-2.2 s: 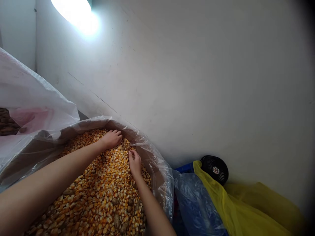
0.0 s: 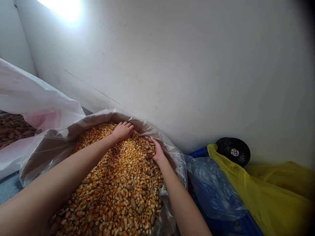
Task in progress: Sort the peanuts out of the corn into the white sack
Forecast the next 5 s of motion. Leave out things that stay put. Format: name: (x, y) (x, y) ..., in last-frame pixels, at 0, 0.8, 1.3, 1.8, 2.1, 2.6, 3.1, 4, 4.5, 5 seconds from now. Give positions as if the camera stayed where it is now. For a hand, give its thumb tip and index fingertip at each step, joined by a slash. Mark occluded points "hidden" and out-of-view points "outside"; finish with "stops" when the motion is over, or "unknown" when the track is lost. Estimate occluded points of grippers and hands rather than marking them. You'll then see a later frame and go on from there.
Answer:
left hand: (133, 130)/(133, 128) (142, 142)/(143, 143) (145, 150)/(146, 148) (144, 135)/(143, 138) (141, 134)/(139, 135) (140, 132)/(140, 133) (141, 144)/(143, 142) (119, 122)/(117, 125) (127, 143)/(127, 141) (116, 123)/(113, 126)
right hand: (151, 138)/(147, 137) (150, 138)/(145, 137) (151, 136)/(145, 135) (153, 138)/(151, 137) (150, 141)/(149, 138) (149, 142)/(148, 139) (151, 138)/(149, 142) (152, 150)/(151, 152) (145, 156)/(146, 156) (148, 157)/(147, 157)

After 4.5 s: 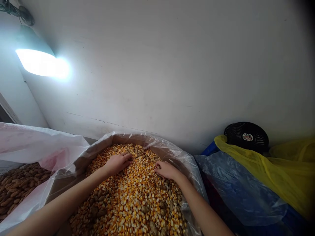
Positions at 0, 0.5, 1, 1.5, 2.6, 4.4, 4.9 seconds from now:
handful of peanuts in shells: (158, 167) (160, 167) (162, 167) (167, 164) (163, 161) (159, 159) hidden
small handful of peanuts in shells: (115, 151) (113, 152) (115, 158) (117, 164) hidden hidden hidden
left hand: (132, 162)/(132, 159) (117, 145)/(115, 149) (125, 156)/(121, 162) (125, 166)/(124, 168) (134, 153)/(137, 150) (125, 157)/(123, 157) (125, 154)/(124, 152)
right hand: (155, 170)/(156, 170) (158, 171)/(157, 171) (160, 171)/(160, 171) (161, 153)/(160, 156) (160, 165)/(161, 164) (155, 162)/(158, 166) (156, 158)/(157, 162)

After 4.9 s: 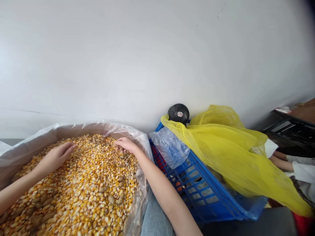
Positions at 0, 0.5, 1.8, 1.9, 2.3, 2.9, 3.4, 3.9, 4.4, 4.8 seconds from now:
small handful of peanuts in shells: hidden hidden hidden hidden hidden hidden hidden hidden (54, 149) (61, 152)
left hand: (76, 148)/(76, 147) (75, 145)/(77, 141) (95, 127)/(94, 131) (52, 130)/(56, 135) outside unknown
right hand: (114, 144)/(116, 147) (118, 138)/(119, 136) (122, 147)/(120, 148) (120, 148)/(119, 148) (108, 142)/(111, 142) outside (104, 137)/(103, 136) (94, 143)/(95, 143) (109, 135)/(106, 136) (104, 139)/(102, 140)

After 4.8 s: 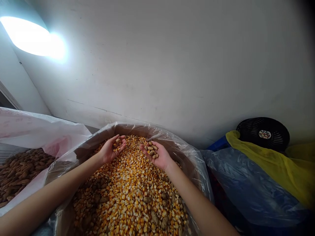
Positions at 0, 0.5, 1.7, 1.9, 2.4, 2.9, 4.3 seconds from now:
handful of peanuts in shells: (152, 151) (148, 156) (148, 154) (151, 157) (151, 158) (149, 166) (155, 153)
small handful of peanuts in shells: (117, 145) (123, 149) hidden hidden hidden hidden hidden
left hand: (119, 136)/(123, 136) (125, 141)/(131, 139) (127, 141)/(131, 136) (128, 144)/(132, 136) (132, 154)/(133, 151) (132, 150)/(133, 146) (147, 184)/(148, 185)
right hand: (151, 143)/(150, 144) (148, 145)/(144, 147) (151, 143)/(145, 143) (150, 144)/(144, 145) (146, 146)/(148, 152) (144, 176)/(147, 170) (153, 145)/(151, 144)

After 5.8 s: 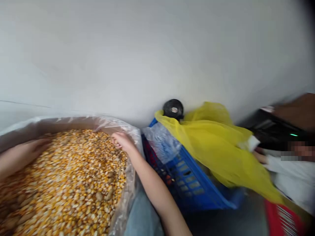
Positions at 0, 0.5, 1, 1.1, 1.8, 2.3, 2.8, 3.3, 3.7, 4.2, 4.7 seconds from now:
handful of peanuts in shells: hidden hidden hidden hidden (111, 139) (114, 137) hidden hidden hidden hidden (104, 139)
small handful of peanuts in shells: hidden hidden hidden (17, 151) hidden hidden (21, 147) hidden hidden hidden hidden
right hand: (112, 136)/(112, 140) (108, 147)/(108, 145) (107, 143)/(105, 140) (103, 145)/(101, 141) (108, 131)/(105, 133) (116, 126)/(112, 130) (110, 143)/(112, 148) (113, 153)/(113, 153) (108, 148)/(111, 148) (107, 148)/(109, 149) (98, 135)/(102, 134)

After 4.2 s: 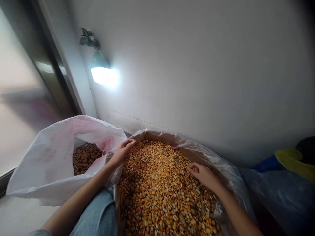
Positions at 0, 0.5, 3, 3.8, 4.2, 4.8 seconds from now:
handful of peanuts in shells: hidden hidden (184, 167) (187, 165) (177, 169) (185, 167)
left hand: (134, 143)/(136, 144) (89, 144)/(92, 135) (177, 158)/(173, 153) (167, 163)/(168, 164) (168, 159)/(172, 165) (168, 162)/(169, 162)
right hand: (190, 169)/(190, 171) (187, 153)/(188, 153) (185, 155)/(178, 158) (193, 155)/(182, 154) (183, 156)/(173, 156) (186, 156)/(180, 154)

